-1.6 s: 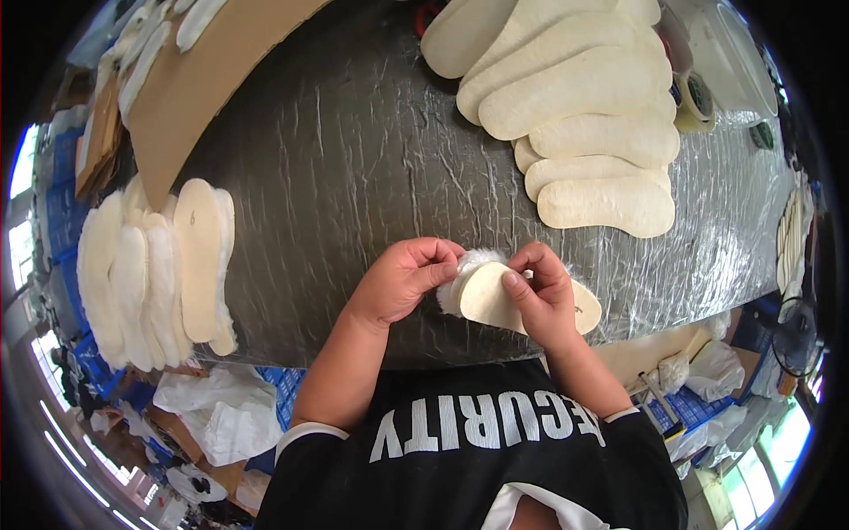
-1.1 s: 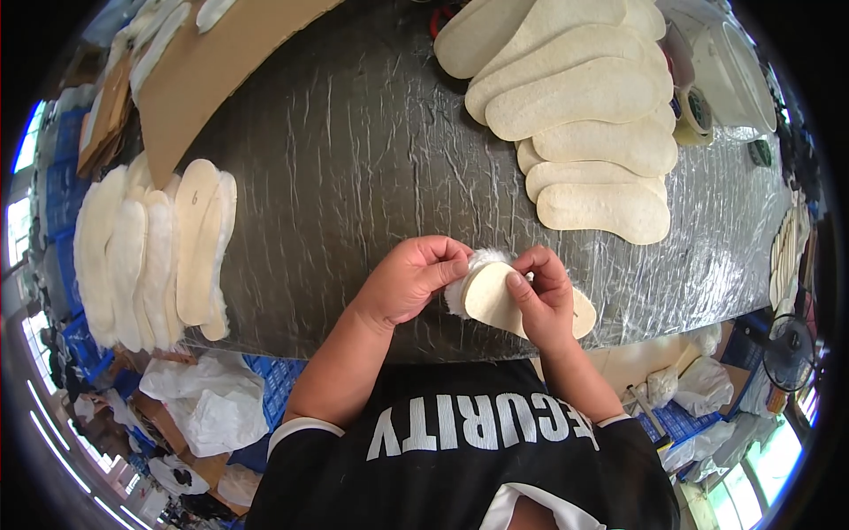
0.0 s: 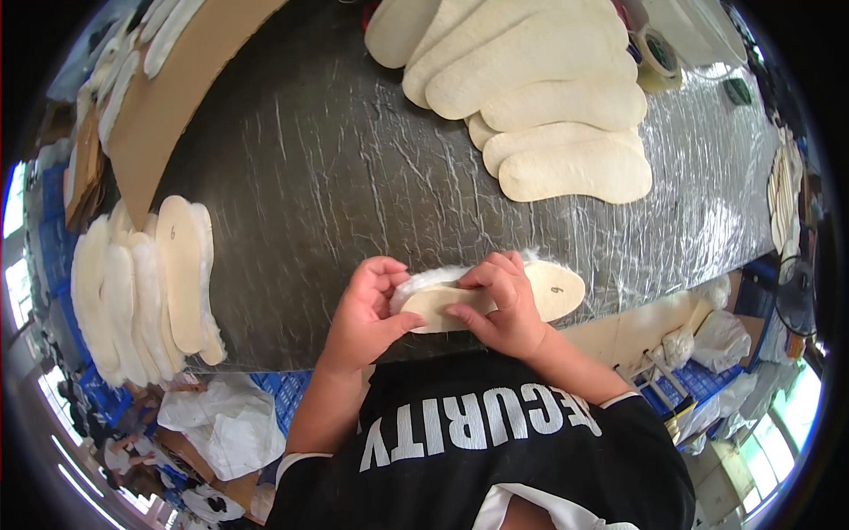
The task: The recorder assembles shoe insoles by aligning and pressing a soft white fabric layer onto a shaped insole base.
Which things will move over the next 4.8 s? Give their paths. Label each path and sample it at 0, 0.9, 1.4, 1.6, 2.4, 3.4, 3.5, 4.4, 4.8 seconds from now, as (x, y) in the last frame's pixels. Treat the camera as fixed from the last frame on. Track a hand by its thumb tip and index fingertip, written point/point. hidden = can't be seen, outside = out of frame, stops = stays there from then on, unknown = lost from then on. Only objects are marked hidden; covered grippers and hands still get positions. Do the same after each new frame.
cream insole base: (488, 299) (464, 311) (465, 315) (461, 315) (461, 312) (462, 341) (463, 342) (445, 306) hidden
white fleece insole layer: (451, 276) (434, 299) (439, 295) (435, 294) (459, 327) (460, 356) (461, 356) (445, 333) (427, 291)
left hand: (424, 325)/(404, 270) (401, 337)/(386, 321) (395, 330)/(380, 322) (391, 320)/(378, 310) (437, 330)/(429, 323) (447, 357)/(446, 345) (446, 350)/(444, 346) (418, 317)/(409, 318) (408, 286)/(395, 257)
right hand: (450, 311)/(466, 288) (448, 313)/(455, 294) (460, 313)/(460, 284) (458, 310)/(463, 290) (440, 299)/(431, 318) (428, 346)/(425, 356) (427, 347)/(426, 357) (462, 325)/(464, 303) (454, 299)/(456, 270)

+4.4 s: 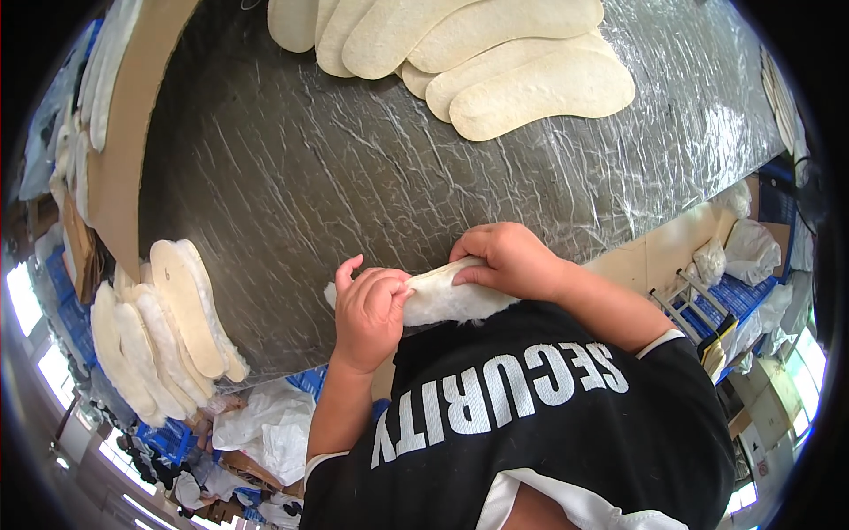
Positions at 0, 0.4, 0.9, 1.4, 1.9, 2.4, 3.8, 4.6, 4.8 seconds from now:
white fleece insole layer: (440, 299) (409, 259) (407, 262) (402, 255) (407, 264) (396, 267) (108, 359) stops
left hand: (409, 289)/(399, 293) (393, 259)/(370, 234) (399, 258)/(391, 247) (397, 249)/(395, 245) (448, 280)/(418, 223) (395, 294)/(355, 262) (129, 348)/(127, 333) (135, 341)/(115, 330) (135, 347)/(115, 336)
right hand: (458, 287)/(456, 263) (443, 261)/(436, 230) (425, 250)/(415, 222) (425, 242)/(426, 233) (442, 289)/(426, 219) (518, 185)/(498, 157) (485, 163)/(475, 141) (479, 166)/(470, 149) (358, 182)/(334, 168)

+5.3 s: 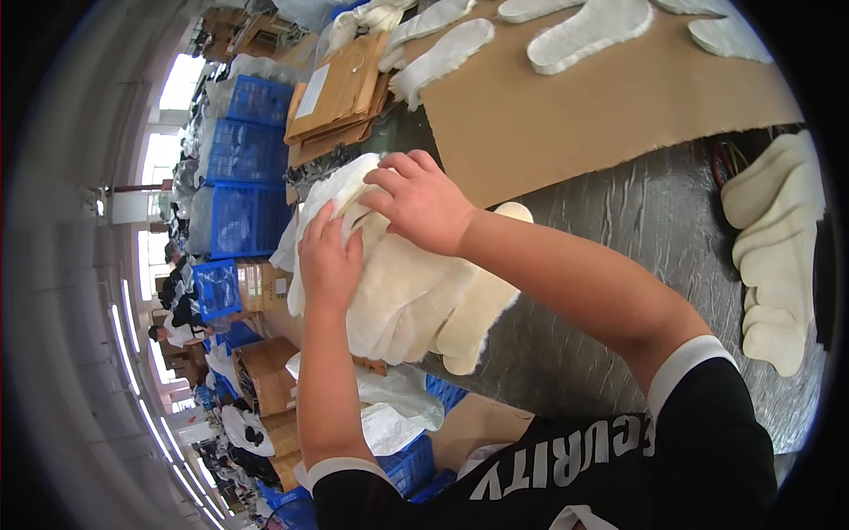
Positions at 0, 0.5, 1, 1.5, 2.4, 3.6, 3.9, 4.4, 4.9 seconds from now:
cream insole base: (775, 346) (775, 346) (775, 346) (775, 346) hidden (657, 389) (650, 395) (659, 429) (654, 459)
white fleece insole layer: (590, 33) (590, 33) (590, 33) (590, 33) (590, 33) (582, 26) (613, 75) (637, 335) (639, 347)
left hand: (352, 236)/(338, 219) (358, 240)/(353, 223) (361, 242)/(353, 223) (342, 256)/(329, 241) (722, 278)/(719, 273) (536, 67)/(529, 61) (577, 137)/(573, 134) (566, 389)/(564, 384) (573, 412)/(566, 392)
right hand: (393, 227)/(369, 204) (371, 233)/(359, 221) (383, 230)/(371, 217) (617, 295)/(622, 285) unknown

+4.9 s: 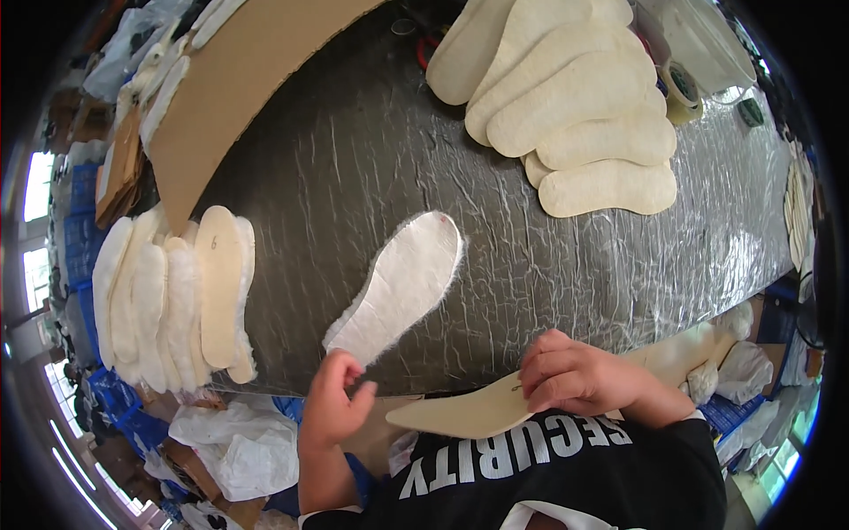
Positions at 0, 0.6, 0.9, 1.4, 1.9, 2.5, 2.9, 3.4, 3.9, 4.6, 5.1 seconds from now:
cream insole base: (475, 409) (380, 335) (384, 306) (390, 295) (393, 291) (396, 293) (423, 300) (438, 331) (444, 332) (451, 324) (457, 319)
white fleece insole layer: (398, 288) (426, 244) (429, 233) (432, 230) (436, 229) (433, 228) (414, 257) (417, 303) (418, 310) (421, 306) (414, 294)
left hand: (371, 384)/(350, 367) (393, 407)/(342, 332) (381, 363)/(343, 295) (381, 352)/(354, 286) (383, 346)/(358, 282) (393, 346)/(361, 283) (419, 352)/(396, 290) (389, 366)/(379, 338) (372, 324)/(380, 322) (390, 319)/(398, 323) (394, 307)/(407, 309)
right hand: (540, 409)/(536, 407) (486, 264)/(473, 214) (468, 249)/(449, 233) (465, 250)/(445, 227) (464, 252)/(445, 227) (466, 253)/(447, 231) (463, 329)/(426, 250) (460, 373)/(431, 292) (432, 349)/(428, 330) (435, 331)/(440, 321) (442, 310)/(448, 305)

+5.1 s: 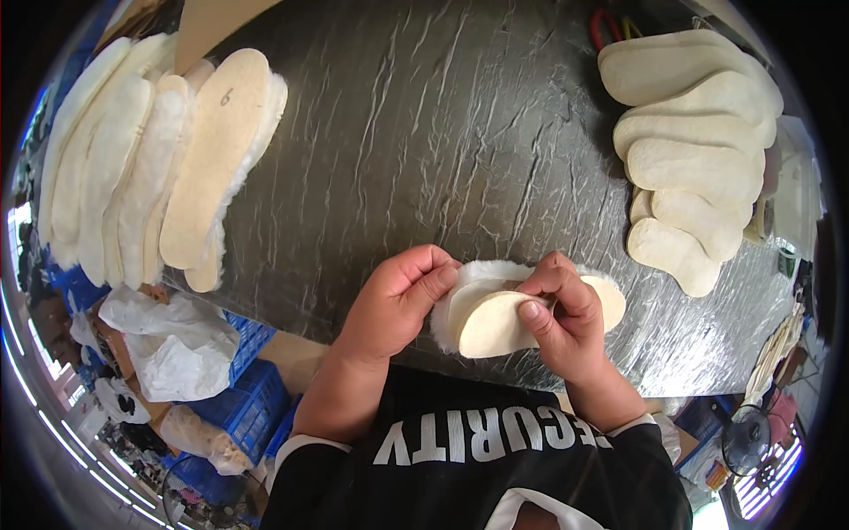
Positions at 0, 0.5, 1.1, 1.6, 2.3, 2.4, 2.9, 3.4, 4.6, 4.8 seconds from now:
cream insole base: (520, 321) (523, 319) (526, 317) (531, 312) (511, 321) (504, 318) (524, 337) (525, 371) hidden hidden
white fleece insole layer: (491, 276) (497, 276) (500, 276) (508, 279) (493, 303) (498, 292) (528, 364) (529, 392) (510, 319) (450, 260)
left hand: (450, 274)/(460, 280) (466, 270)/(472, 286) (465, 271)/(475, 281) (440, 284)/(452, 283) (401, 325)/(395, 321) (394, 315)/(404, 296) (487, 375)/(506, 323) (500, 379)/(531, 346) (455, 314)/(467, 263) (372, 299)/(358, 264)

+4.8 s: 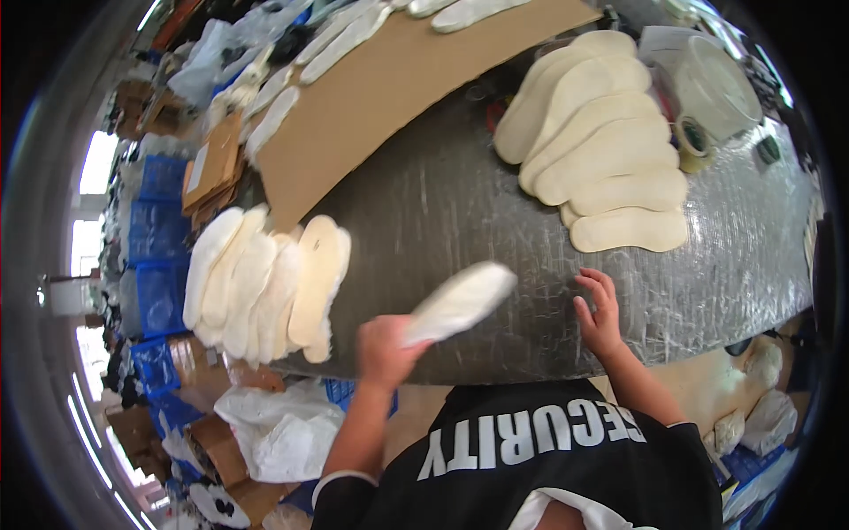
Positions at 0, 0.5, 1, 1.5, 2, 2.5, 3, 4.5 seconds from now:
white fleece insole layer: (458, 305) (335, 280) stops
cream insole base: (604, 159) (600, 150) (664, 170) (513, 268) (514, 273) (500, 274) (558, 307) (518, 396)
white fleece insole layer: (475, 11) (475, 11) (475, 11) (475, 11) (475, 30) (433, 240) (429, 266) (429, 266)
left hand: (424, 346)/(408, 324) (490, 210)/(486, 200) (514, 180)/(507, 176) (449, 48)/(444, 47) (435, 68)/(431, 71) (400, 311)/(397, 311) (411, 370)/(401, 364) (462, 421)/(491, 384)
right hand: (575, 301)/(577, 282) (525, 223)/(540, 195) (677, 194)/(683, 198) (450, 343)/(458, 322) (557, 260)/(568, 237) (562, 264)/(571, 241) (629, 320)/(626, 312) (573, 332)/(567, 328)

